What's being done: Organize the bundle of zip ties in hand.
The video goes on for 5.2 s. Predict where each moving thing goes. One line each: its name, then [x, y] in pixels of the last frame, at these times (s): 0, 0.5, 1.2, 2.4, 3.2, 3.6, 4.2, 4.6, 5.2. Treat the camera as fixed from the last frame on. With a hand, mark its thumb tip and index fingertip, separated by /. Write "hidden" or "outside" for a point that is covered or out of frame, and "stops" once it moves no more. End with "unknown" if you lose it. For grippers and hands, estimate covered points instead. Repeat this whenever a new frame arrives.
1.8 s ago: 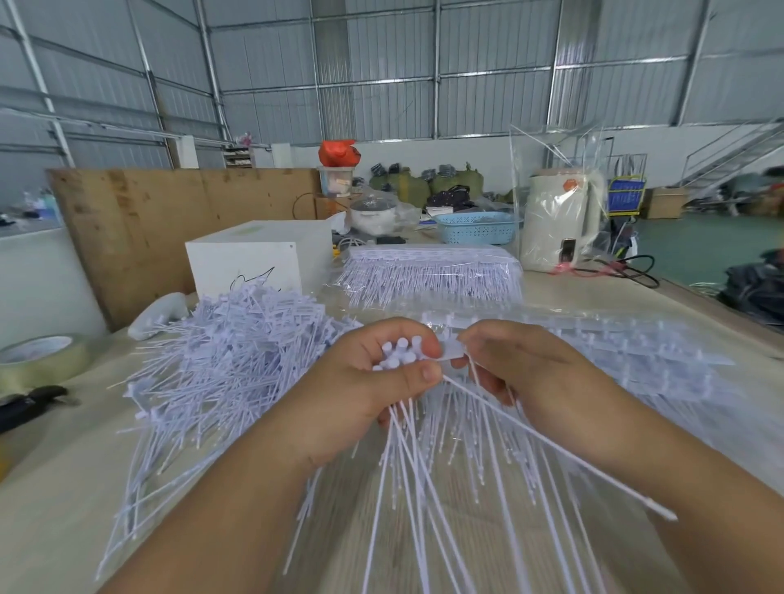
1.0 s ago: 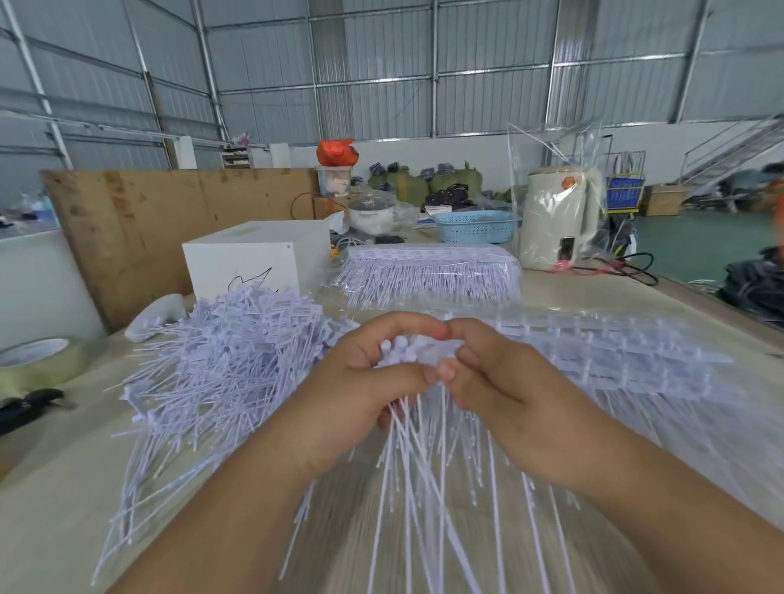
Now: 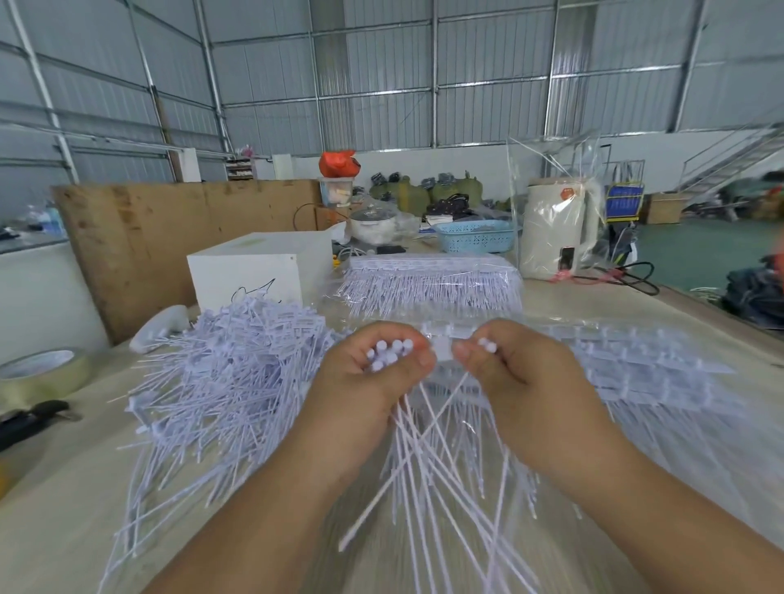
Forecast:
bundle of white zip ties: [414, 386] [411, 406] [406, 421] [424, 419] [402, 394] [404, 383] [420, 407] [422, 405] [399, 395]
left hand: [440, 360]/[435, 353] [439, 398]/[456, 370] [431, 438]/[461, 405] [460, 414]/[466, 379] [434, 370]/[427, 357] [411, 334]/[406, 322] [441, 411]/[455, 380] [443, 410]/[459, 380] [421, 370]/[416, 357]
right hand: [458, 341]/[476, 377] [419, 422]/[419, 326] [412, 449]/[440, 285] [419, 411]/[433, 281] [429, 383]/[456, 408] [435, 343]/[453, 381] [442, 383]/[442, 373] [427, 401]/[435, 366] [436, 388]/[477, 422]

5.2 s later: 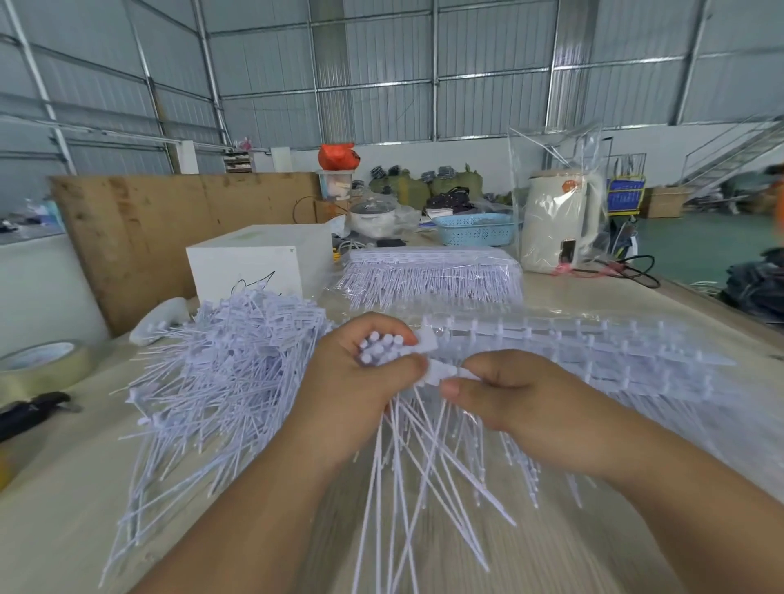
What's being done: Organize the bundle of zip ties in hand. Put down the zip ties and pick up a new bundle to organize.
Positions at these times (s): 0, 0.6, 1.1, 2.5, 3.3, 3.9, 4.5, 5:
bundle of white zip ties: [402, 386] [356, 380] [405, 389] [435, 377] [317, 365] [329, 381] hidden hidden
clear plastic bag of zip ties: [600, 374] [600, 374] [600, 374] [600, 374] [600, 374] [600, 374] [601, 372] [582, 371]
left hand: [424, 361]/[419, 347] [369, 336]/[368, 329] [437, 355]/[432, 351] [471, 421]/[481, 387] [295, 339]/[305, 339] [350, 348]/[331, 303] [418, 404]/[434, 386] [408, 388]/[402, 376]
right hand: [439, 379]/[479, 412] [486, 288]/[516, 355] [431, 375]/[470, 403] [441, 365]/[446, 355] [417, 463]/[437, 469] [417, 437]/[448, 396] [475, 472]/[477, 449] [523, 465]/[475, 447]

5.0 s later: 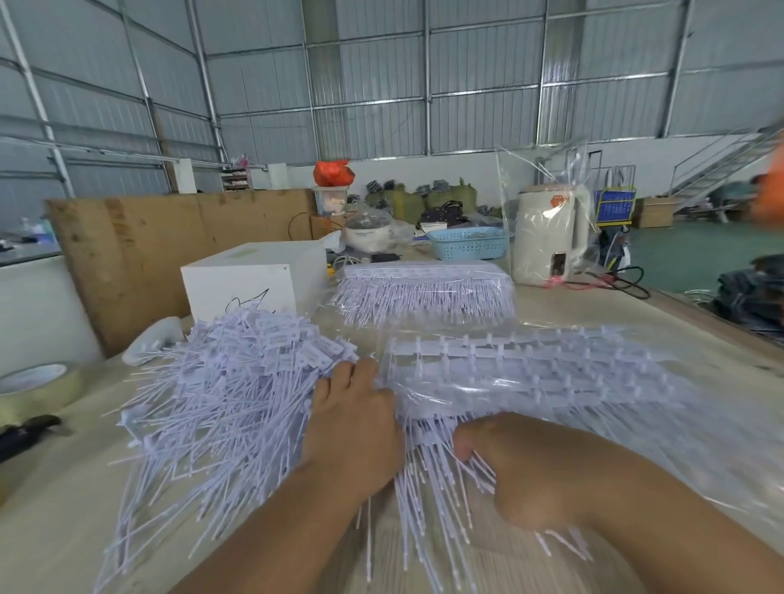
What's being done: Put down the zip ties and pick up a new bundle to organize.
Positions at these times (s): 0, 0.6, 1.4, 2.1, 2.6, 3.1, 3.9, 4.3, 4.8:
strip of white zip ties: [439, 453] [442, 451] [444, 452] [448, 458] [442, 438] [420, 426] [423, 411] [436, 410] [438, 443]
left hand: [398, 406]/[393, 393] [413, 415]/[401, 400] [409, 407]/[428, 404] [419, 403]/[443, 400] [425, 410]/[439, 426] [371, 366]/[394, 376] [398, 365]/[402, 364] [398, 384]/[402, 378] [439, 400]/[432, 391]
right hand: [512, 483]/[465, 466] [487, 491]/[449, 447] [454, 408]/[448, 422] [446, 427]/[447, 423] [427, 415]/[415, 406] [420, 421]/[421, 402] [467, 374]/[454, 389] [473, 388]/[491, 398] [450, 435]/[455, 412]

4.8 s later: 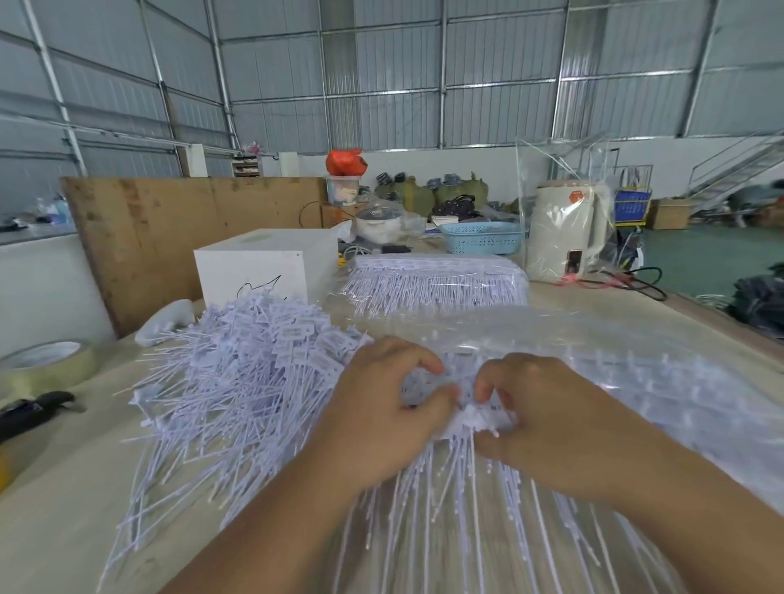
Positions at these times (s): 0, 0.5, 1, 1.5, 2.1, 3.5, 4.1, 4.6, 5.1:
strip of white zip ties: [456, 435] [488, 479] [447, 405] [393, 376] [382, 375] [448, 390] [436, 405] [439, 411] [443, 419]
left hand: [458, 391]/[450, 382] [522, 506]/[508, 452] [442, 383]/[432, 357] [332, 295]/[339, 299] [322, 293]/[326, 309] [373, 349]/[378, 352] [406, 338]/[400, 379] [443, 362]/[416, 372] [440, 357]/[457, 365]
right hand: [468, 427]/[474, 404] [484, 431]/[458, 407] [466, 369]/[525, 413] [465, 394]/[481, 392] [442, 465]/[403, 377] [536, 341]/[509, 313] [447, 383]/[448, 394] [468, 365]/[441, 380] [428, 402]/[422, 413]

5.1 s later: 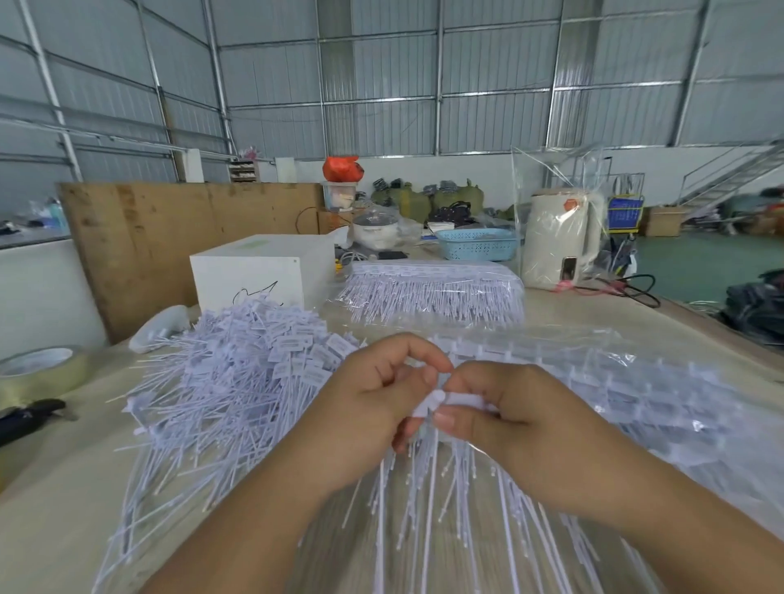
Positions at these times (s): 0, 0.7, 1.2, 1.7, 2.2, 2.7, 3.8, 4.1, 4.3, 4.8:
strip of white zip ties: [441, 429] [440, 419] [436, 439] [434, 430] [433, 431] [426, 456] [423, 435] [410, 430] [421, 406] [415, 418]
left hand: [438, 366]/[455, 374] [437, 356]/[445, 368] [456, 340]/[453, 419] [458, 369]/[407, 412] [441, 334]/[450, 390] [465, 386]/[478, 430] [477, 464]/[472, 427] [450, 422]/[415, 411] [445, 381]/[402, 389] [445, 422]/[428, 394]
right hand: [426, 411]/[420, 423] [432, 396]/[444, 362] [424, 436]/[461, 434] [431, 391]/[436, 422] [422, 416]/[429, 363] [419, 434]/[424, 402] [431, 420]/[434, 400] [446, 405]/[469, 435] [457, 370]/[472, 404] [445, 404]/[443, 383]

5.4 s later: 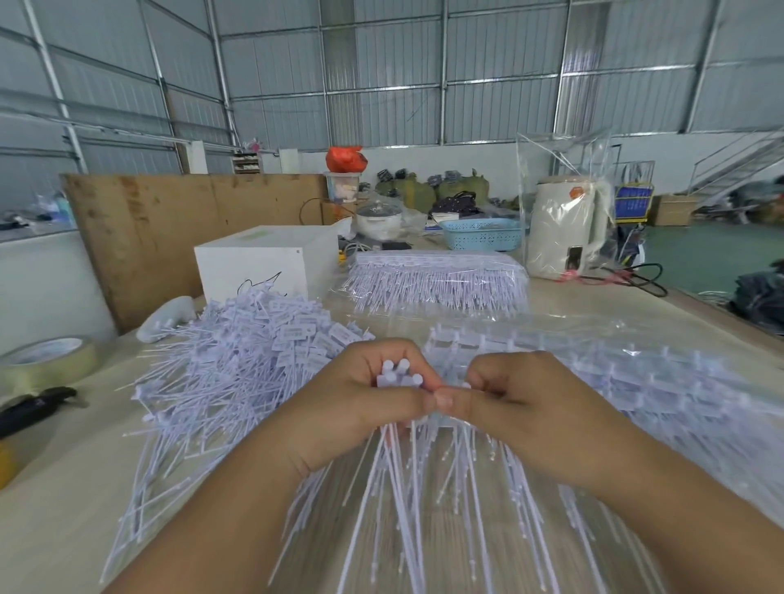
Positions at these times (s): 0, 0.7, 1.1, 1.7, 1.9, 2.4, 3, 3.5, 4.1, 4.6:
strip of white zip ties: [407, 414] [418, 391] [422, 416] [417, 418] [418, 405] [423, 393] [430, 409] [426, 420] [417, 387] [397, 370]
left hand: [442, 408]/[440, 402] [448, 380]/[418, 371] [446, 420]/[469, 392] [455, 421]/[455, 404] [456, 391]/[445, 386] [453, 379]/[442, 365] [473, 419]/[454, 383] [468, 420]/[468, 410] [448, 361]/[441, 365] [419, 340]/[413, 339]
right hand: [438, 397]/[479, 420] [454, 367]/[472, 381] [434, 389]/[437, 360] [438, 401]/[465, 422] [441, 378]/[454, 396] [436, 375]/[441, 349] [410, 438]/[432, 298] [407, 446]/[429, 302] [439, 373]/[484, 401] [466, 324]/[487, 358]

